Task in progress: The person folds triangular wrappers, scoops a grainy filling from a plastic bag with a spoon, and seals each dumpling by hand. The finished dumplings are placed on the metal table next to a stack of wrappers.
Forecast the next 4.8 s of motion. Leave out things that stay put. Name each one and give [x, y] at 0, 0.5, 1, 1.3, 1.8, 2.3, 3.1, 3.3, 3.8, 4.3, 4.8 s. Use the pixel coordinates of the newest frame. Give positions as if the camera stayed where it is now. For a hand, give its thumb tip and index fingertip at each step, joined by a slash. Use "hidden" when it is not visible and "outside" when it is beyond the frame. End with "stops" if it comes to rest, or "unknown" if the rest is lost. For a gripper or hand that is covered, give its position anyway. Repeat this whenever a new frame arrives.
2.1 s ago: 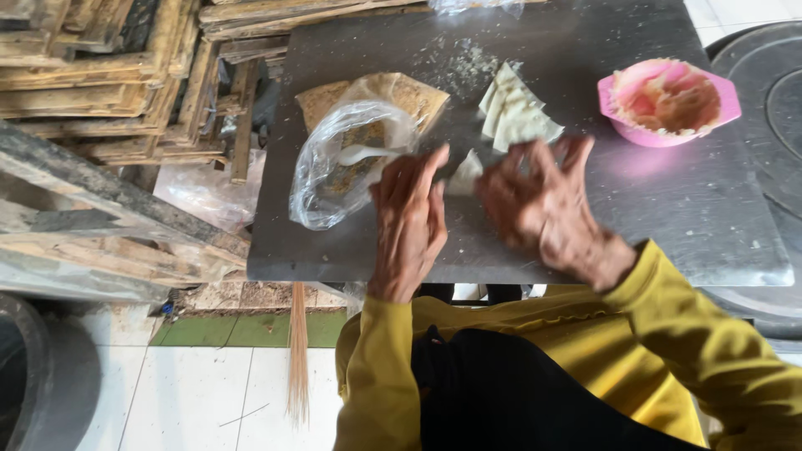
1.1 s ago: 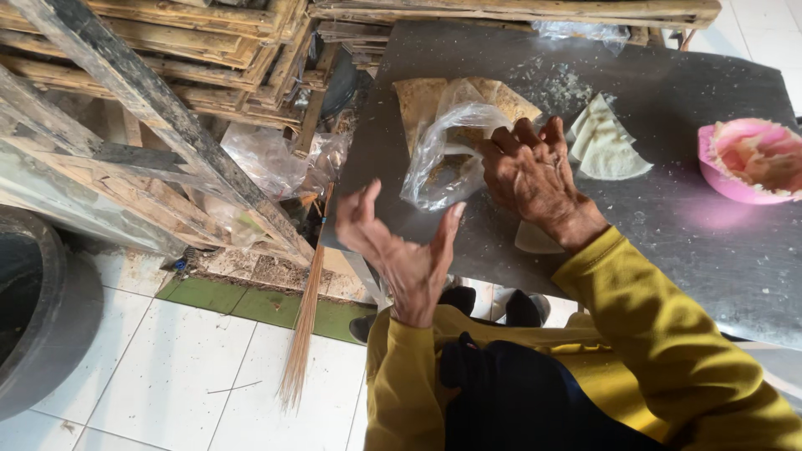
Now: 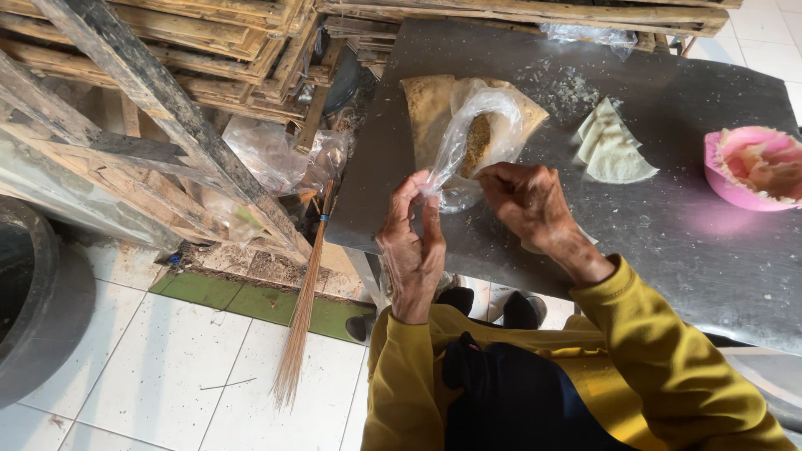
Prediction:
white plastic spoon: [461, 183] [497, 164] [499, 132] [489, 160] [462, 188] [499, 176] [592, 218] [595, 215] [519, 149] [544, 185] [544, 185]
left hand: [432, 196]/[422, 177] [416, 197]/[392, 178] [449, 205]/[425, 179] [442, 204]/[416, 179] [435, 202]/[410, 179] [421, 199]/[392, 186] [542, 245]/[536, 230] [550, 246]/[537, 230] [547, 243]/[533, 231] [539, 243]/[536, 233] [534, 242]/[533, 228]
right hand: [492, 182]/[481, 188] [544, 170]/[533, 169] [531, 144]/[525, 146] [518, 169]/[505, 158] [492, 185]/[480, 191] [542, 186]/[532, 182] [637, 229]/[631, 221] [649, 230]/[632, 219] [531, 171]/[526, 162] [549, 239]/[554, 223] [573, 268]/[572, 250]

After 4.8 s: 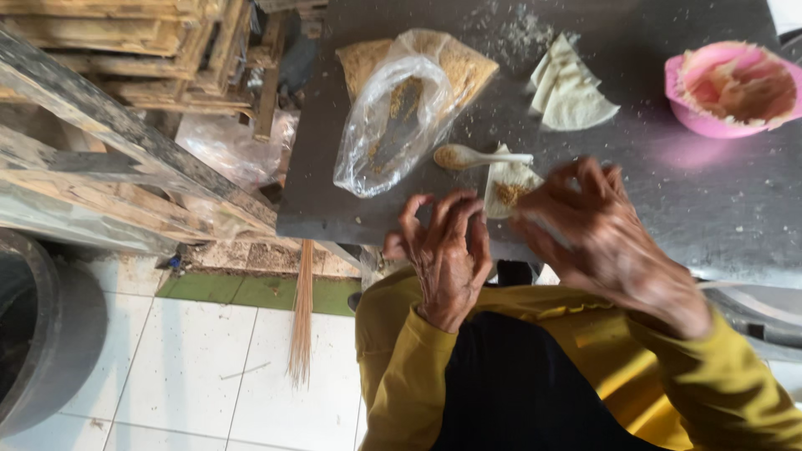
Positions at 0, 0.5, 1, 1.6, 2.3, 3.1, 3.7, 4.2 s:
white plastic spoon: [476, 157] [476, 157] [476, 157] [481, 117] [494, 112] [410, 130] stops
triangular dough wrapper: [509, 188] [509, 188] [509, 188] [509, 188] [509, 188] [513, 150] [552, 190] [568, 190]
left hand: [482, 216]/[477, 201] [483, 217]/[468, 202] [497, 217]/[480, 207] [493, 211]/[478, 209] [491, 183]/[487, 173] [489, 184]/[480, 168] [508, 217]/[493, 201] [508, 217]/[510, 208]
right hand: [520, 240]/[516, 220] [534, 302]/[523, 277] [512, 161]/[515, 149] [528, 119]/[526, 120] [545, 96]/[537, 96] [551, 161]/[543, 147] [580, 215]/[580, 200] [582, 215]/[585, 198]

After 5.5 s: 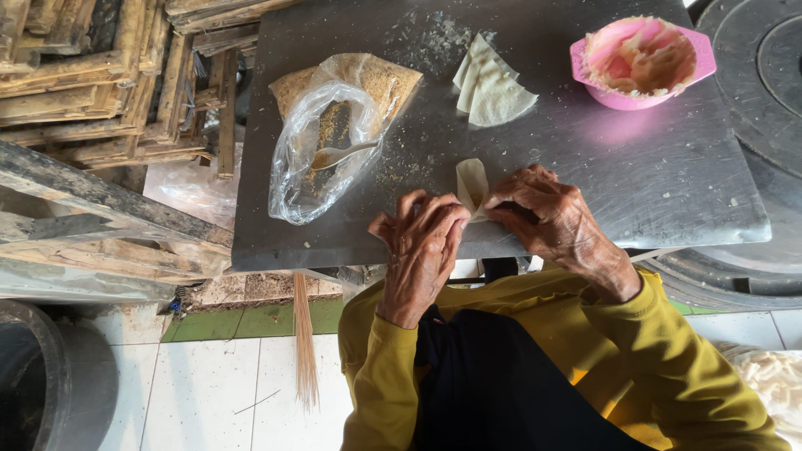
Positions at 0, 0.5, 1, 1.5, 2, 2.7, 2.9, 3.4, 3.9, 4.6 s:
left hand: [466, 225]/[465, 218] [465, 221]/[462, 212] [470, 228]/[465, 217] [459, 218]/[462, 208] [463, 223]/[464, 211] [470, 225]/[464, 209] [464, 220]/[462, 209] [465, 219]/[463, 205] [465, 218]/[461, 202] [459, 214]/[458, 196]
right hand: [491, 218]/[491, 203] [479, 240]/[477, 206] [487, 226]/[473, 204] [472, 217]/[470, 206] [478, 233]/[470, 207] [474, 214]/[475, 203] [478, 213]/[476, 200] [472, 216]/[474, 195] [474, 214]/[469, 197] [473, 207]/[471, 190]

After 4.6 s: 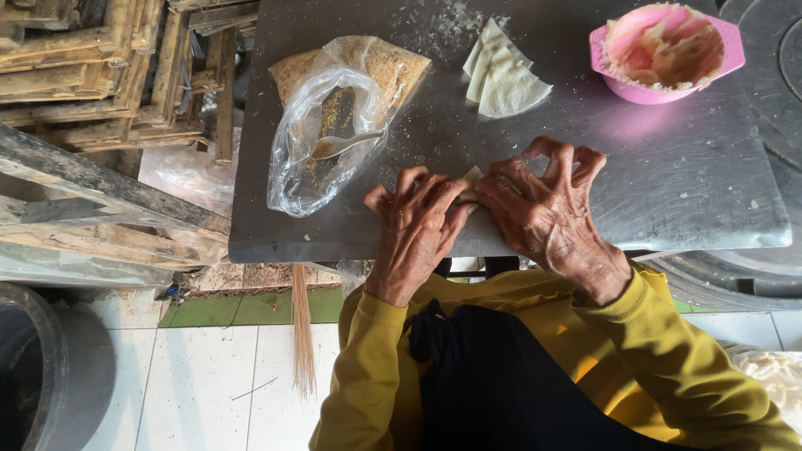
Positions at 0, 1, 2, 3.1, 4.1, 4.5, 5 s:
triangular dough wrapper: [471, 187] [471, 185] [453, 151] [424, 150] stops
triangular dough wrapper: [513, 90] [513, 90] [513, 90] [513, 90] [525, 44] outside [505, 145]
left hand: [465, 209]/[464, 190] [454, 205]/[466, 182] [373, 196]/[338, 172] [382, 207]/[361, 186] [480, 129]/[487, 98] [475, 130]/[486, 95] [454, 147]/[472, 97]
right hand: [480, 202]/[479, 184] [489, 196]/[477, 173] [461, 160]/[459, 130] [487, 123]/[479, 104] [582, 48]/[562, 24] outside [529, 180]/[524, 164]

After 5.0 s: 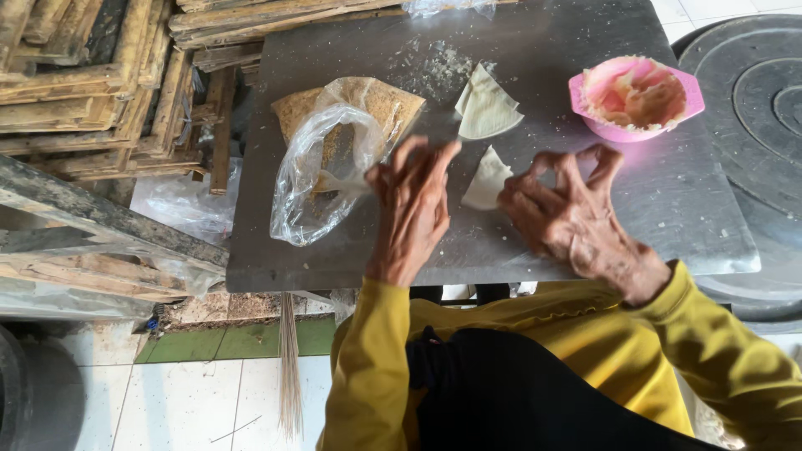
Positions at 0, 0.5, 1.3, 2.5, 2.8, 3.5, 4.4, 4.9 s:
white plastic spoon: [341, 183] [341, 183] [370, 140] [360, 150] [358, 152] hidden [358, 175] [350, 204]
clear plastic bag of grainy filling: [336, 150] [336, 150] [333, 157] [327, 156] [326, 161] [323, 162] stops
triangular dough wrapper: [489, 183] [498, 216] stops
left hand: [440, 184]/[457, 140] [469, 259]/[457, 248] [306, 243]/[244, 244] [274, 235]/[267, 226] [276, 238]/[267, 227] [271, 241]/[266, 227] [265, 248]/[263, 233] [268, 248]/[268, 230]
right hand: [511, 214]/[506, 200] [490, 230]/[487, 208] [374, 143]/[367, 146] [341, 145]/[328, 150] [362, 153]/[349, 155] [350, 152]/[336, 153] [372, 177]/[358, 178] [353, 212]/[340, 208]

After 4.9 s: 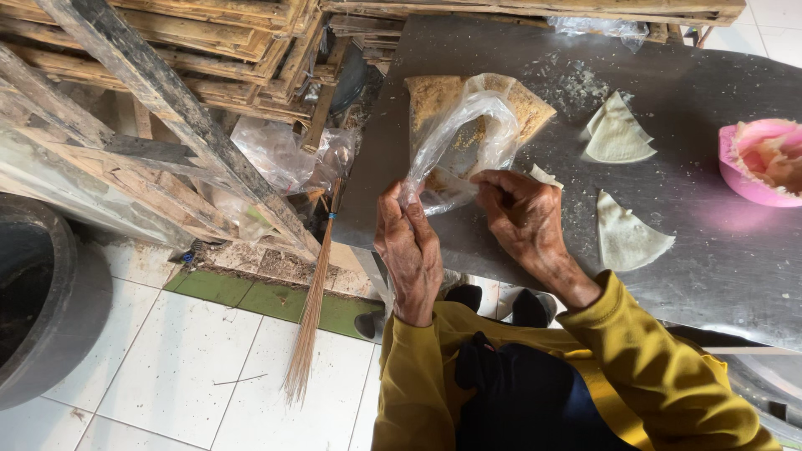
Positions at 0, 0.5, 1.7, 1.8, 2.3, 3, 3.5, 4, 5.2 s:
white plastic spoon: [457, 183] [470, 164] [493, 152] [494, 151] [496, 148] [651, 208] [661, 224] [650, 229] [516, 140]
clear plastic bag of grainy filling: [469, 135] [458, 136] [468, 120] [469, 119] [463, 121] [442, 128] stops
left hand: [410, 195]/[408, 180] [402, 196]/[398, 188] [456, 153]/[447, 158] [447, 156]/[443, 154] [437, 144]/[434, 151] [514, 208]/[511, 192] [597, 262]/[600, 263] [591, 263]/[585, 245] [578, 262]/[578, 240]
right hand: [488, 187]/[476, 180] [519, 174]/[508, 170] [537, 162]/[528, 159] [539, 162]/[530, 159] [541, 161]/[533, 157] [716, 223]/[703, 218] [721, 242]/[707, 233] [706, 246]/[697, 234] [564, 174]/[539, 155]

